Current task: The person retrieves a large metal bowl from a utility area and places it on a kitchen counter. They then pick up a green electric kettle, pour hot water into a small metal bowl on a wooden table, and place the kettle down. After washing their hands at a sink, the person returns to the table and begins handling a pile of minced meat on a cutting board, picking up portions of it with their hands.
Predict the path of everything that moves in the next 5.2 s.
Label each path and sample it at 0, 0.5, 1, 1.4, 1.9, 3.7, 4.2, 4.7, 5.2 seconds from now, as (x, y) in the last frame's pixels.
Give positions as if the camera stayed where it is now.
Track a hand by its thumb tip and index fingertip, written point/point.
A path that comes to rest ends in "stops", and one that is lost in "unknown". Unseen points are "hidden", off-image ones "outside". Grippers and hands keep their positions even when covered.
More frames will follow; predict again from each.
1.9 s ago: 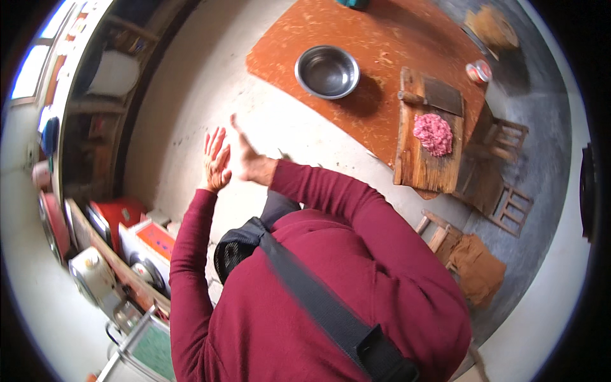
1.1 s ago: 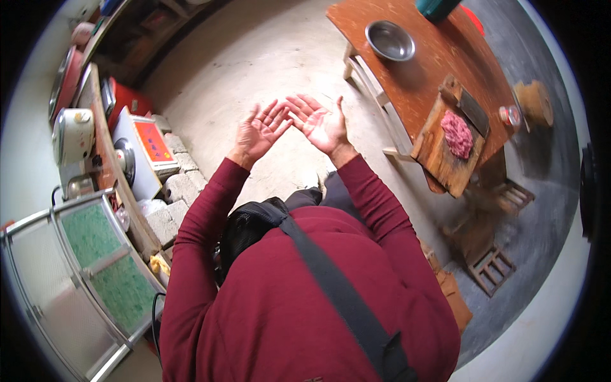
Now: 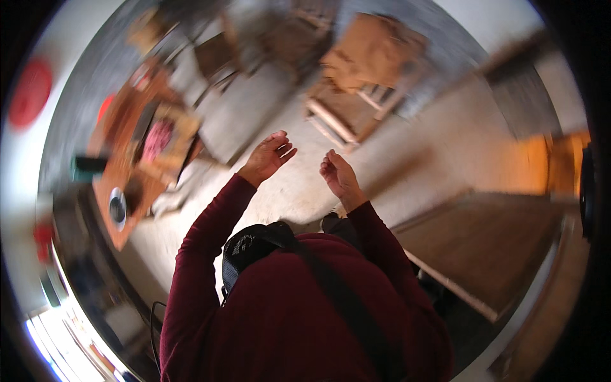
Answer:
left hand: (282, 136)/(283, 136) (459, 114)/(460, 120) (528, 125)/(527, 126) (551, 131)/(551, 134) (566, 145)/(565, 147) (568, 103)/(566, 101) (557, 79)/(555, 76) (550, 67)/(548, 66) (554, 70)/(551, 66)
right hand: (333, 152)/(329, 156) (482, 144)/(478, 141) (522, 165)/(521, 162) (544, 155)/(543, 151) (554, 186)/(554, 184) (570, 113)/(569, 112) unknown

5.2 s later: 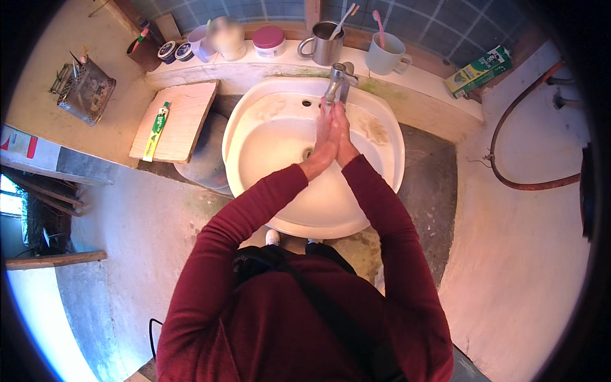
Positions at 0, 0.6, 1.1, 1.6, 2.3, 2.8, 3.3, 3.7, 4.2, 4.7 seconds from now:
metal faucet handle: (351, 78) (351, 78) (351, 78) (314, 78) (153, 152) hidden hidden hidden hidden hidden
left hand: (337, 120)/(332, 102) (337, 113)/(330, 98) (324, 116)/(325, 112) (252, 161)/(255, 156) (114, 249)/(117, 241) (79, 211)/(80, 209) (82, 196)/(80, 186) (92, 121)/(87, 110) (99, 80)/(99, 79) (99, 63)/(100, 63)
right hand: (335, 103)/(320, 99) (337, 98)/(324, 94) (335, 111)/(317, 111) (318, 75)/(344, 65) (117, 238)/(118, 243) (81, 198)/(82, 204) (102, 131)/(105, 128) (86, 111)/(85, 122) (95, 78)/(98, 83) (94, 64)/(95, 64)

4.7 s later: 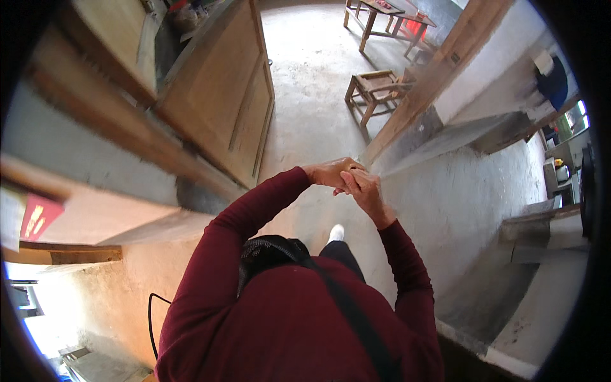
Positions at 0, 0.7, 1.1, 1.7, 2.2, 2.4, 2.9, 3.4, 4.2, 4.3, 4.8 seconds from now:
small portion of minced meat: hidden hidden hidden hidden hidden hidden hidden (387, 7) outside stops
left hand: (353, 190)/(357, 186) (319, 65)/(322, 59) (333, 12)/(336, 16) (340, 2)/(341, 1) outside outside outside (375, 2)/(377, 5) (382, 1)/(384, 3) stops
right hand: (346, 174)/(346, 179) (331, 56)/(329, 55) (341, 8)/(336, 10) (360, 18)/(362, 19) (378, 12)/(381, 13) (382, 13)/(386, 14) (385, 13)/(388, 12) (384, 10)/(388, 10) outside stops

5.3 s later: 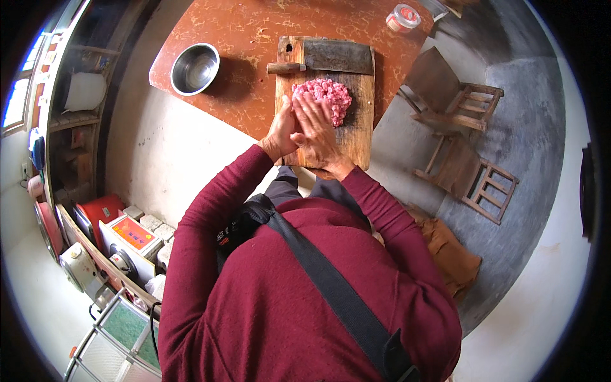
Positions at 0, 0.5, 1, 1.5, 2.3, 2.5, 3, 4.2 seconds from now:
small portion of minced meat: (299, 105) (280, 96) (262, 89) (209, 70) (205, 81) stops
small portion of minced meat: hidden hidden hidden hidden hidden (333, 107) hidden (316, 111)
left hand: (286, 94)/(319, 100) (270, 90)/(312, 103) (260, 85)/(268, 89) (206, 67)/(208, 69) (255, 95)/(259, 91) (296, 105)/(300, 106) (318, 107)/(325, 112) (313, 104)/(318, 106)
right hand: (292, 133)/(299, 98) (297, 104)/(303, 81) (333, 108)/(341, 96) (331, 112)/(333, 96) (333, 107)/(332, 99) (334, 109)/(334, 102) (317, 120)/(318, 111) (323, 115)/(323, 107)

